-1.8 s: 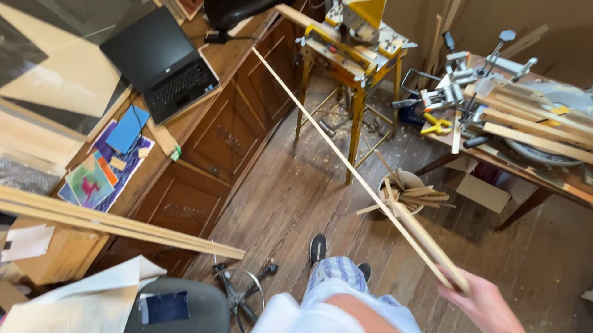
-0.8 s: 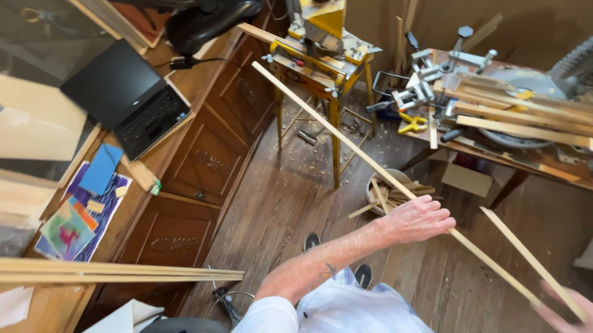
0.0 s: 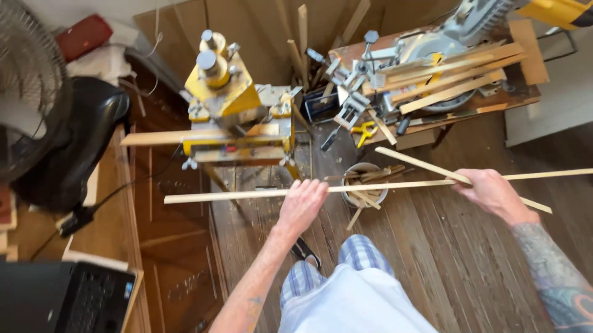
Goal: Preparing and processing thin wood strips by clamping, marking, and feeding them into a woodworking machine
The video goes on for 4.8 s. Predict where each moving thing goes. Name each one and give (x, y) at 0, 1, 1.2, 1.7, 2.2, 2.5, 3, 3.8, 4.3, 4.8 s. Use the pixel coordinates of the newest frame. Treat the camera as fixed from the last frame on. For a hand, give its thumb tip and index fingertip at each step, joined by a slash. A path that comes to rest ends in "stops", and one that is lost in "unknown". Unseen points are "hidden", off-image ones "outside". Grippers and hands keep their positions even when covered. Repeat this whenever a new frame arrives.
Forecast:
long thin wood strip: (398, 185) (372, 159) (364, 151) (366, 144) (360, 119) (360, 117) (361, 120) (359, 120) (363, 121) (368, 124)
short mitred wood strip: (461, 179) (356, 93) (353, 85) stops
left hand: (327, 194)/(324, 193) (319, 165)/(317, 169) (325, 158)/(320, 160) (349, 142)/(352, 130) (315, 124)/(323, 109) (314, 117)/(318, 108) (296, 130)/(299, 116) (264, 137)/(272, 125) (280, 110)/(285, 110) (288, 122)/(290, 113)
right hand: (451, 192)/(452, 186) (352, 89)/(359, 75) (345, 112)/(349, 118) (401, 138)/(411, 146) (412, 113)/(435, 122) (411, 113)/(433, 123) (412, 122)/(427, 134) (411, 129)/(425, 139) stops

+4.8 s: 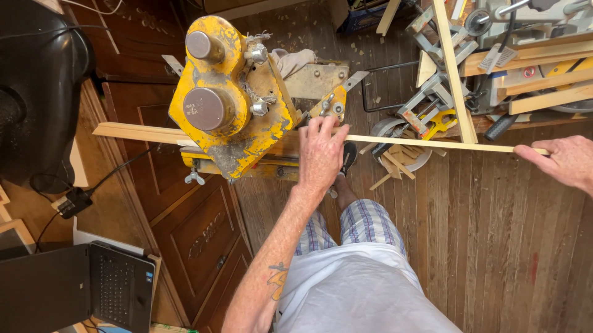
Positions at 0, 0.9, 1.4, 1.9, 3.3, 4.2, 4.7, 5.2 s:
long thin wood strip: (463, 146) (454, 141) (438, 138) (454, 134) (461, 163) (433, 178) (424, 150) (433, 142)
left hand: (340, 140)/(346, 127) (329, 143)/(331, 127) (330, 138)/(327, 129) (341, 136)/(336, 138) (339, 158)/(342, 150) (317, 185)/(320, 170) (307, 143)/(310, 133) (325, 142)/(311, 129)
right hand: (520, 152)/(533, 164) (521, 144)/(549, 161) unknown

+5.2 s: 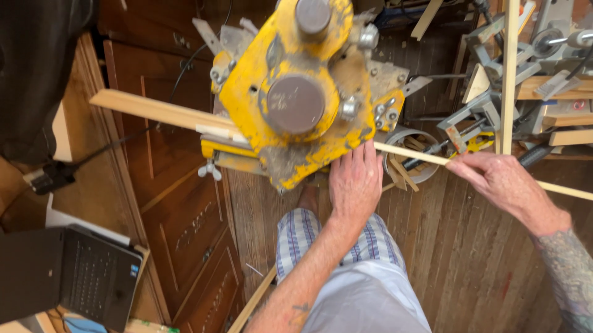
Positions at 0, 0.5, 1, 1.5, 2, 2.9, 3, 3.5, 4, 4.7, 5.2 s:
long thin wood strip: (510, 177) (510, 167) (513, 157) (521, 149) (513, 151) (491, 161) (487, 163) (471, 170) (482, 168) (503, 160) (500, 161)
left hand: (381, 157)/(370, 141) (360, 170)/(368, 133) (380, 152)/(377, 130) (377, 151)/(378, 127) (379, 149)/(377, 121) (373, 156)/(367, 144) (373, 155)/(366, 145) (360, 157)/(363, 163) (370, 155)/(358, 142) (371, 155)/(362, 143) (366, 153)/(363, 138)
right hand: (451, 171)/(449, 166) (452, 171)/(448, 165) (451, 164)/(455, 169) (397, 148)/(383, 129) (386, 147)/(374, 133) (379, 150)/(364, 137) (380, 151)/(365, 139) (382, 155)/(372, 154) (380, 148)/(363, 147) (378, 150)/(363, 140) (379, 147)/(365, 141)

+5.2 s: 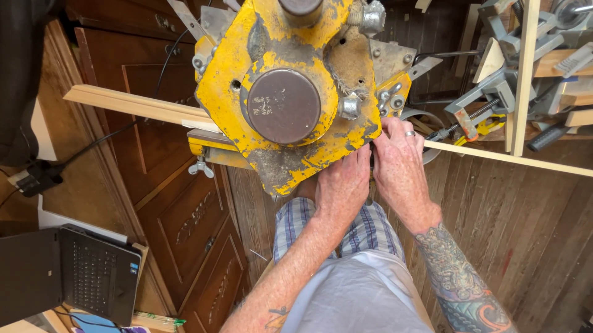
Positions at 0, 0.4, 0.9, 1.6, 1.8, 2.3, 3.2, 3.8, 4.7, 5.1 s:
long thin wood strip: (514, 159) (521, 162) (524, 161) (525, 164) (531, 164) (537, 166) (538, 173) (539, 174) (537, 175) (533, 175)
flat metal sliding stop: (424, 67) (424, 67) (424, 67) (420, 71) (421, 71) (423, 69) (415, 76) (423, 72) stops
left hand: (366, 150)/(362, 134) (368, 156)/(364, 138) (379, 172)/(361, 137) (387, 178)/(362, 136) (388, 178)/(363, 132) (387, 178)/(364, 132) (385, 178)/(361, 133) (385, 179)/(361, 132) (363, 178)/(361, 133) (352, 185)/(358, 141)
right hand: (379, 144)/(365, 137) (380, 144)/(365, 137) (420, 122)/(409, 110) (428, 66)/(423, 59) (430, 69)/(428, 59) (428, 95)/(425, 79) (384, 120)/(400, 90) (373, 99)/(408, 114) (368, 166)/(364, 127) (344, 162)/(358, 127)

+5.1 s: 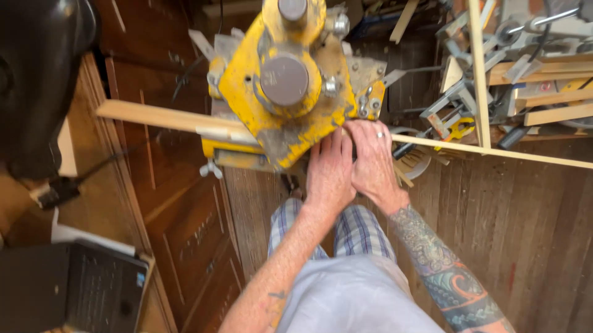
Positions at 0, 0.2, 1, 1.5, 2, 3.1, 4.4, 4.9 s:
long thin wood strip: (486, 151) (478, 151) (451, 153) (455, 151) (452, 151) (463, 142) (456, 152) (465, 155)
left hand: (343, 178)/(345, 137) (347, 175)/(349, 138) (350, 156)/(343, 137) (345, 157)/(343, 136) stops
right hand: (334, 155)/(344, 125) (335, 149)/(344, 126) (334, 143)/(340, 129) (337, 141)/(341, 125) (338, 142)/(344, 129) (335, 144)/(343, 127) stops

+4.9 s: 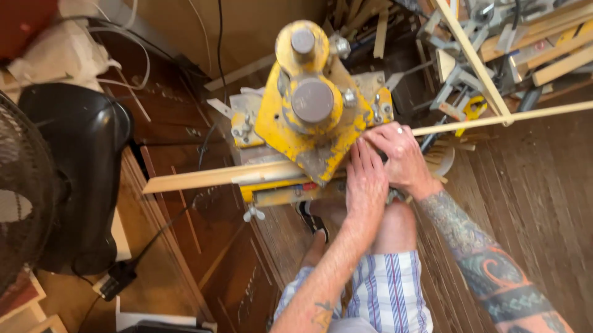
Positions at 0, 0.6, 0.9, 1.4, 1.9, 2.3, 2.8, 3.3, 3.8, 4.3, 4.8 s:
long thin wood strip: (491, 120) (500, 121) (511, 115) (536, 107) (532, 108) (531, 108) (528, 110) (527, 113) (569, 129) outside (583, 138)
left hand: (376, 163)/(368, 145) (375, 160)/(367, 142) (373, 168)/(368, 141) (383, 164)/(371, 145) (384, 158)/(370, 147) (384, 159)/(370, 149) (382, 166)/(371, 149) (401, 160)/(372, 130) (428, 157)/(426, 144) (467, 164)/(470, 161) (396, 172)/(405, 167)
right hand: (362, 156)/(364, 139) (362, 157)/(365, 137) (365, 158)/(367, 135) (375, 107)/(380, 90) (401, 95)/(369, 101) (399, 75)/(400, 66) (433, 118)/(448, 129) (470, 120)/(503, 123) (546, 141)/(563, 140) (580, 153)/outside (579, 153)/outside

